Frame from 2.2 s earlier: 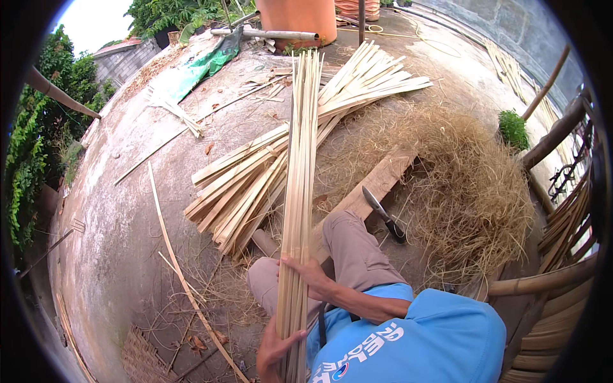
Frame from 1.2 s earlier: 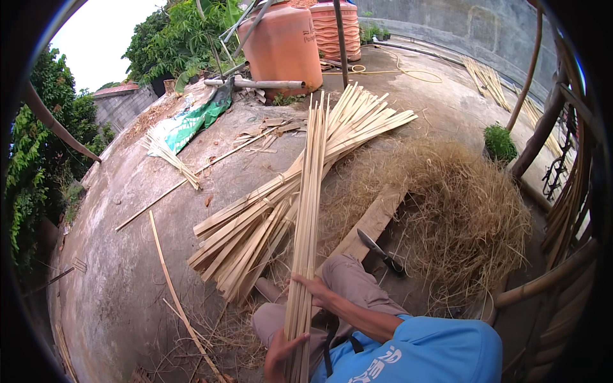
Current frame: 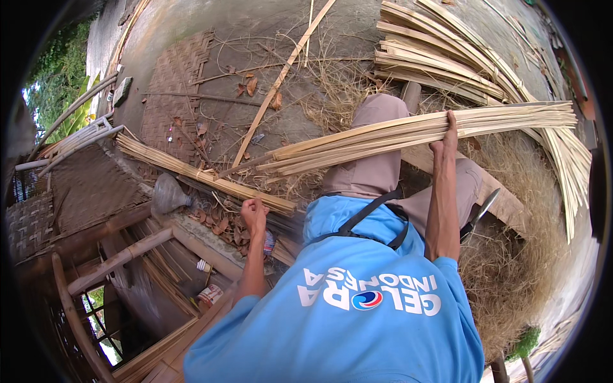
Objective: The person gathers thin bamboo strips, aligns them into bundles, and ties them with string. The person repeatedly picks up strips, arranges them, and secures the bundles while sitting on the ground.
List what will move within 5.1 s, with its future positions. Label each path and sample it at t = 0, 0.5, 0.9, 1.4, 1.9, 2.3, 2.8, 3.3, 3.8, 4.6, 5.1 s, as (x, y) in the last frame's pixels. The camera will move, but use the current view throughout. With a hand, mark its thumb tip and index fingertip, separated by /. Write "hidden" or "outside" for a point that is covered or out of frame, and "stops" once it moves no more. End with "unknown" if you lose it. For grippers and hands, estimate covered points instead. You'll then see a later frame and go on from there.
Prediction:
bundle of thin bamboo strips: (407, 132) (417, 136) (425, 135) (444, 135) (464, 139) (460, 149) (458, 149) (447, 156) (437, 153) (428, 149) (408, 166)
left hand: (258, 194)/(258, 201) (238, 186)/(234, 178) (251, 170)/(253, 168) (310, 177)/(306, 165) (422, 161)/(410, 147) (389, 191)/(382, 185) (359, 201)/(354, 196) (378, 198)/(373, 190) (393, 188)/(387, 178) (389, 179)/(385, 173) (395, 190)/(393, 185)
right hand: (449, 111)/(445, 111) (451, 116)/(446, 116) (452, 118)/(445, 114) (459, 129)/(444, 117) (454, 129)/(444, 122) (448, 153)/(432, 141) (467, 143)/(452, 128) (463, 145)/(453, 134) (467, 161)/(443, 145) (434, 150)/(437, 143) (429, 162)/(431, 156)

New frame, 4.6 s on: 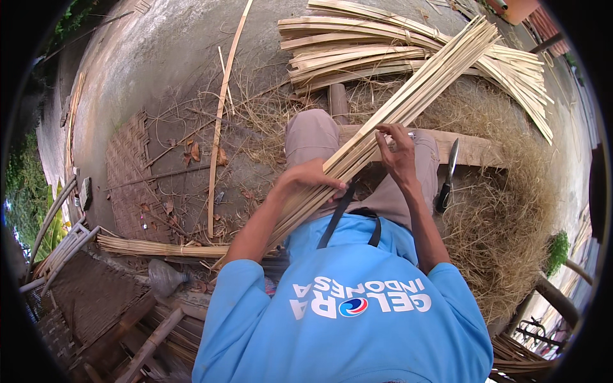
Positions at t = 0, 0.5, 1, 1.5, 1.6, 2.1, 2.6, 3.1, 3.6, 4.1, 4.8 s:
bundle of thin bamboo strips: (369, 142) (358, 166) (364, 163) (363, 160) (363, 161) (365, 160) (363, 159) (371, 157) (373, 152) (392, 127) (396, 96)
left hand: (344, 187)/(340, 182) (355, 194)/(353, 189) (349, 185)/(351, 180) (349, 186)/(350, 180) (350, 187)/(349, 180) (353, 185)/(353, 178) (352, 177)/(347, 181) (355, 183)/(347, 180) (352, 176)/(349, 185) (347, 187)/(344, 187) (327, 175)/(320, 171)
right hand: (375, 140)/(375, 132) (374, 153)/(374, 147) (372, 150)/(368, 144) (374, 151)/(368, 145) (376, 150)/(367, 144) (380, 153)/(369, 145) (377, 154)/(368, 148) (409, 125)/(429, 126) (394, 119)/(381, 120) (391, 114)/(379, 116) (439, 230)/(436, 228)

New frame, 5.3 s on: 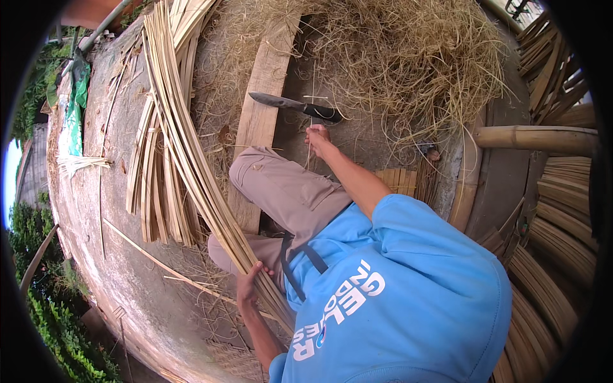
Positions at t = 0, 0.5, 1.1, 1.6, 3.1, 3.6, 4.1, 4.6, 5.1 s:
bundle of thin bamboo strips: (199, 182) (191, 169) (192, 167) (191, 169) (188, 157) (187, 158) (198, 183) (195, 232) (214, 245)
thin bamboo tying string: hidden hidden hidden hidden (473, 94) (545, 77) (464, 54) (277, 199) (270, 238)
left hand: (261, 264)/(261, 265) (260, 265)/(261, 264) (262, 262)/(262, 263) (262, 262)/(261, 262) (261, 264)/(262, 264) (262, 263)/(262, 262) (264, 260)/(265, 260) (238, 278)/(238, 274) (242, 273)/(244, 270)
right hand: (305, 131)/(309, 129) (365, 122)/(364, 113) (534, 120)/(529, 118) unknown

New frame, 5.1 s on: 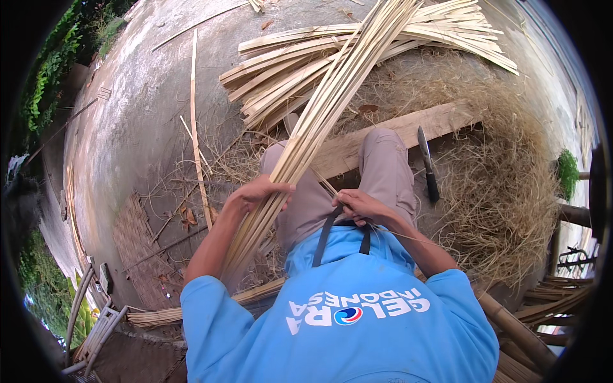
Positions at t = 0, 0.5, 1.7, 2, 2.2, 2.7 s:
bundle of thin bamboo strips: (302, 148) (307, 163) (331, 160) stops
thin bamboo tying string: (337, 196) (334, 198) (315, 191) (316, 190) (314, 188) (318, 184)
left hand: (294, 189)/(289, 189) (306, 195)/(303, 191) (328, 201)/(323, 193) (319, 190)/(318, 187) stops
right hand: (338, 196)/(335, 207) (339, 199)/(339, 203) (305, 177)/(306, 172) (308, 178)/(310, 174) (307, 175)/(305, 172) (337, 183)/(340, 182)

